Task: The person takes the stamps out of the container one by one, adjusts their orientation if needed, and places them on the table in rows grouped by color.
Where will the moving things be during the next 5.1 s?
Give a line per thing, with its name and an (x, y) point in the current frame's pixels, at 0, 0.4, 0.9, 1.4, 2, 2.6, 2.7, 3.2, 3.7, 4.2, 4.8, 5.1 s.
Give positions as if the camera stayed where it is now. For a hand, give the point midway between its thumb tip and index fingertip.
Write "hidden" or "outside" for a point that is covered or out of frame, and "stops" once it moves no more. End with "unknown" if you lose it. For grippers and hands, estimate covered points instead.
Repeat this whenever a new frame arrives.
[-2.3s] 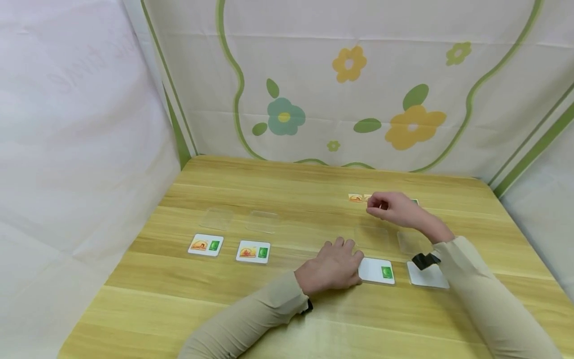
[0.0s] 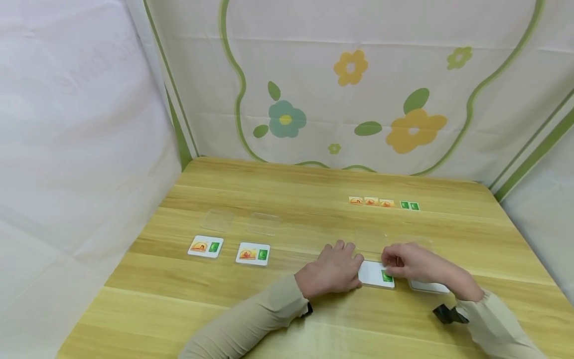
green stamp: (387, 275) (387, 275) (387, 275) (388, 275) (388, 275) (390, 261) (391, 256) (399, 238) (407, 229) (412, 221) (417, 213) (418, 212)
right hand: (387, 272) (388, 274) (388, 275) (388, 276) (389, 273) (392, 259) (394, 255) (402, 237) (411, 227) (416, 218) (420, 212) (421, 209)

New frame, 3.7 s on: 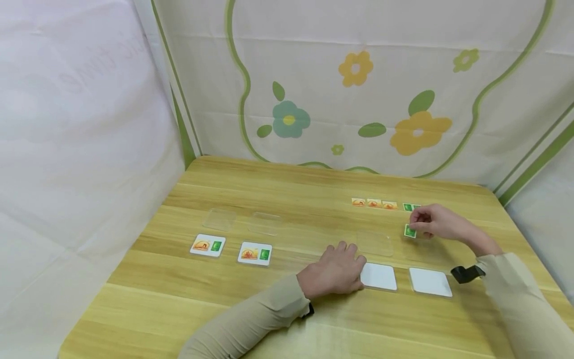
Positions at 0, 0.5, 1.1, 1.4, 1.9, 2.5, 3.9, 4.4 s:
green stamp: (410, 231) (415, 224) (420, 216) (422, 214) (425, 212) stops
right hand: (414, 230) (420, 221) (423, 215) (424, 211) (426, 208) stops

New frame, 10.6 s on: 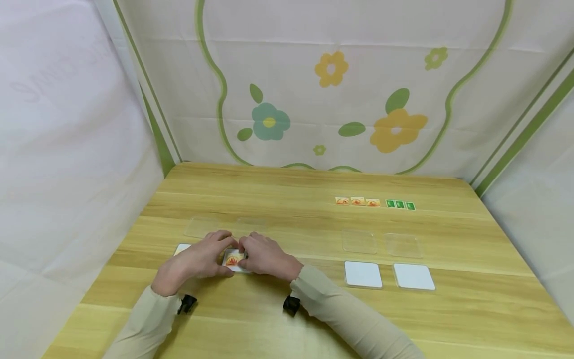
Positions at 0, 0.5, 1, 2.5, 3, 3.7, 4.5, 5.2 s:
orange picture stamp: (233, 260) (235, 260) (233, 263) (261, 239) (273, 234) (289, 225) (303, 215) (313, 209)
right hand: (239, 262) (239, 263) (239, 261) (267, 240) (278, 235) (293, 223) (308, 214) (318, 207)

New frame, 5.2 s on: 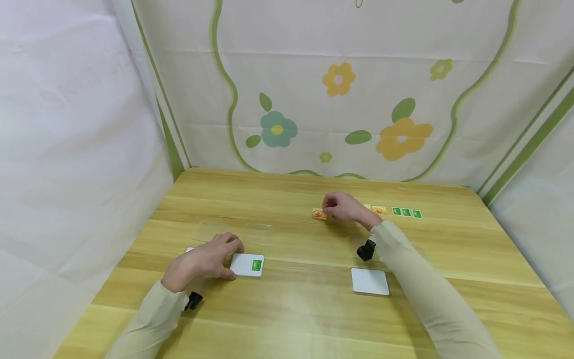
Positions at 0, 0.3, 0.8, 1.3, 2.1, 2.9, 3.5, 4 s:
orange picture stamp: (319, 214) (323, 211) (331, 207) (333, 206) (334, 207) hidden hidden (334, 206)
right hand: (325, 212) (329, 209) (336, 205) (339, 204) (339, 204) (324, 201) (312, 209) (294, 220)

